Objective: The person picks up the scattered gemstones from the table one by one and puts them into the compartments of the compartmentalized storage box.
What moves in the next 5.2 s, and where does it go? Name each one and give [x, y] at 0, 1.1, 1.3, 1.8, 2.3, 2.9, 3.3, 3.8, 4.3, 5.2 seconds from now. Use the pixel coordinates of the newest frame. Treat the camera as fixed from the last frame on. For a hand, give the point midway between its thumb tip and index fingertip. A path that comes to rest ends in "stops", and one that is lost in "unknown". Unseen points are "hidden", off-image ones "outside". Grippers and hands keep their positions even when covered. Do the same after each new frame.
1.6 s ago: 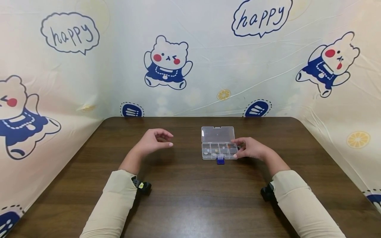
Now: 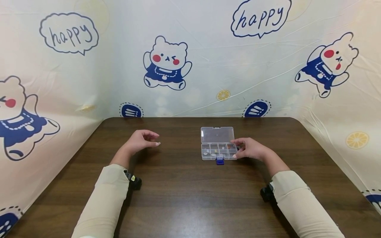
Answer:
small pale gemstone: [159, 143] [159, 143] [159, 143] [159, 145] [158, 143] [159, 142] [161, 142] [165, 142] [170, 142] [183, 144]
left hand: [152, 141] [154, 144] [154, 145] [153, 146] [153, 143] [154, 141] [156, 141] [160, 142] [166, 142] [178, 144]

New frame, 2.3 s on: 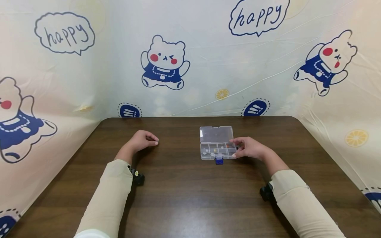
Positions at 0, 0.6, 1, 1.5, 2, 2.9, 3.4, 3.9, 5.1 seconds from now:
small pale gemstone: [157, 143] [157, 142] [160, 142] [164, 142] [169, 143] [181, 144] [188, 145] [197, 145] [218, 146]
left hand: [152, 143] [152, 142] [155, 141] [159, 142] [165, 142] [177, 144] [184, 145] [193, 146] [214, 147]

